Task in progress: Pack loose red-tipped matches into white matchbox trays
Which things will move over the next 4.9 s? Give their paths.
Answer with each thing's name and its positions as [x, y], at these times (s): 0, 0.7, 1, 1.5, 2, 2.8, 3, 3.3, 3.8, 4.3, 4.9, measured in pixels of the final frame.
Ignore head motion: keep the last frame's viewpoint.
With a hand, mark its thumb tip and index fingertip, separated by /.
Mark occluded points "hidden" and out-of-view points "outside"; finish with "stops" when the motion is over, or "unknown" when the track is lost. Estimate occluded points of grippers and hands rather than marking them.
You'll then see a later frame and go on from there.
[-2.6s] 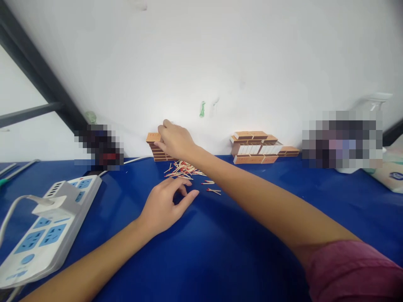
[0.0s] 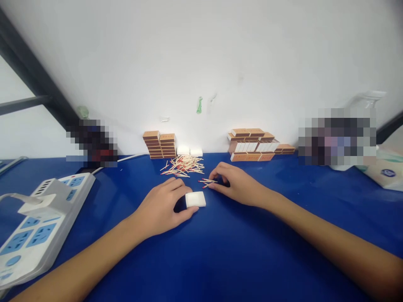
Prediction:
white matchbox tray: [195, 200] [196, 199] [196, 198] [196, 199] [197, 200] [197, 203] [200, 203] [200, 205] [202, 207] [200, 203] [198, 199]
small bunch of red-tipped matches: [207, 181] [207, 187] [207, 187] [210, 186] [198, 197] [201, 206] hidden hidden hidden hidden hidden
left hand: [195, 206]/[194, 196] [197, 206]/[195, 195] [197, 206]/[196, 195] [197, 205]/[195, 195] [199, 207]/[197, 197] [201, 211]/[199, 199] [202, 212]/[200, 199] [200, 218]/[196, 202] [198, 217]/[196, 206] [197, 212]/[194, 203] [195, 208]/[192, 198]
right hand: [211, 185]/[212, 182] [214, 184]/[215, 188] [214, 185]/[216, 188] [217, 183]/[218, 188] [206, 195]/[207, 197] [205, 202]/[206, 206] [206, 194]/[206, 197] [209, 187]/[211, 190] [201, 179]/[199, 172] [201, 177]/[203, 179] [208, 178]/[211, 183]

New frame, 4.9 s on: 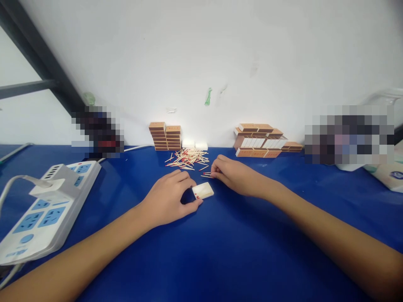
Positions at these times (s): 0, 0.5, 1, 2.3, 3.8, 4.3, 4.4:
small bunch of red-tipped matches: hidden hidden hidden [202, 162] [209, 185] [208, 193] [207, 192]
right hand: [213, 172]/[215, 176] [207, 180]/[208, 182] [208, 171]/[207, 170] [205, 170]/[204, 170] [215, 182]/[219, 188] [214, 189]/[216, 193] [213, 189]/[215, 193]

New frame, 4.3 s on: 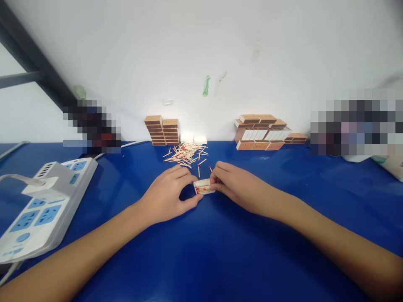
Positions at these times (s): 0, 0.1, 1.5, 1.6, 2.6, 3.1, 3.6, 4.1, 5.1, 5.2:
white matchbox tray: [203, 187] [204, 187] [204, 189] [203, 188] [205, 188] [205, 187] [204, 188] [204, 190] [195, 177] [195, 180]
left hand: [200, 195]/[199, 185] [201, 194]/[199, 185] [201, 195]/[201, 186] [201, 195]/[200, 186] [201, 195]/[200, 186] [201, 194]/[200, 186] [201, 195]/[199, 187] [201, 197]/[198, 188] [194, 184]/[189, 179] [195, 184]/[190, 180]
right hand: [213, 183]/[215, 187] [212, 183]/[214, 187] [212, 185]/[211, 189] [211, 186]/[211, 189] [212, 182]/[211, 186] [213, 169]/[217, 173] [197, 167]/[206, 172] [204, 165]/[204, 168] [198, 169]/[203, 173] [195, 172]/[201, 175]

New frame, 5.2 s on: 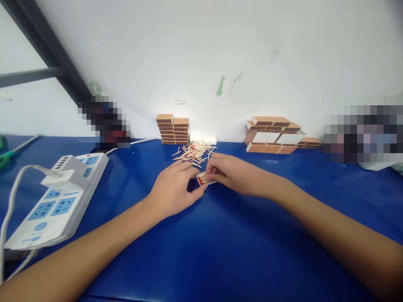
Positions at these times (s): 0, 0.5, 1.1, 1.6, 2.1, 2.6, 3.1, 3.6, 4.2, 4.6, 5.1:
white matchbox tray: [205, 179] [209, 180] [209, 182] [209, 181] [208, 180] [213, 188] [216, 194] stops
red-tipped match: hidden [212, 159] [215, 159] [215, 159] [206, 177] hidden hidden hidden hidden hidden hidden
small bunch of red-tipped matches: hidden hidden hidden hidden hidden hidden [195, 158] [214, 166] [216, 185] [216, 187] [215, 191]
left hand: [205, 183]/[200, 179] [207, 187]/[202, 181] [207, 188]/[203, 181] [207, 188]/[203, 181] [207, 186]/[202, 180] [210, 196]/[207, 187] [213, 202]/[211, 192] [211, 198]/[206, 190] [212, 198]/[210, 188] stops
right hand: [206, 171]/[211, 174] [213, 158]/[213, 159] [218, 158]/[220, 160] [218, 157]/[220, 160] [211, 177]/[213, 178] [206, 162]/[208, 163] [195, 159]/[204, 165] [217, 168]/[222, 172] [222, 181]/[218, 181] [222, 185]/[218, 185] [216, 192]/[221, 192]

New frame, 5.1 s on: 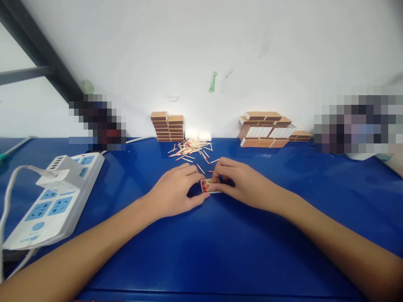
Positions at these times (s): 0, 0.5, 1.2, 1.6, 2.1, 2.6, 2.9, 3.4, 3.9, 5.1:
red-tipped match: hidden hidden hidden hidden hidden hidden hidden [205, 154] [213, 159] hidden
left hand: [208, 194]/[206, 184] [209, 196]/[207, 185] [211, 201]/[207, 191] [204, 193]/[200, 185] [206, 192]/[203, 183] [204, 191]/[199, 184] [204, 189]/[198, 183] [205, 190]/[200, 183] stops
right hand: [211, 186]/[215, 187] [215, 173]/[216, 174] [203, 169]/[207, 169] [211, 168]/[215, 171] [217, 159]/[220, 161] [204, 160]/[211, 163] [209, 160]/[214, 163] [210, 156]/[205, 158] [213, 158]/[217, 162] [215, 152]/[214, 153]

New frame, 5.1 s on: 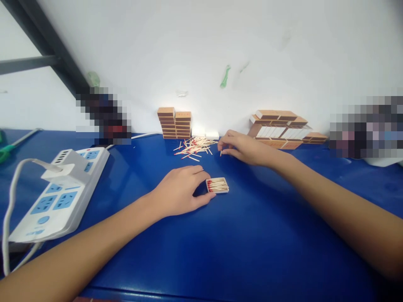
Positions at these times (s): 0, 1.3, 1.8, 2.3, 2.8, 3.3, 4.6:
white matchbox tray: [217, 185] [211, 177] stops
red-tipped match: [221, 151] [211, 173] [210, 175] hidden hidden hidden hidden
small bunch of red-tipped matches: hidden hidden hidden hidden [212, 151] [222, 154] [208, 175]
left hand: [214, 194]/[210, 184] [208, 184]/[202, 179] [208, 185]/[202, 178] [209, 185]/[204, 179] [210, 186]/[205, 178] [210, 186]/[206, 178] [208, 184]/[200, 181]
right hand: [224, 151]/[222, 153] [215, 174]/[215, 175] [213, 173]/[210, 176] [213, 150]/[217, 153] [218, 152]/[221, 157] [228, 153]/[232, 158] [212, 175]/[212, 176]

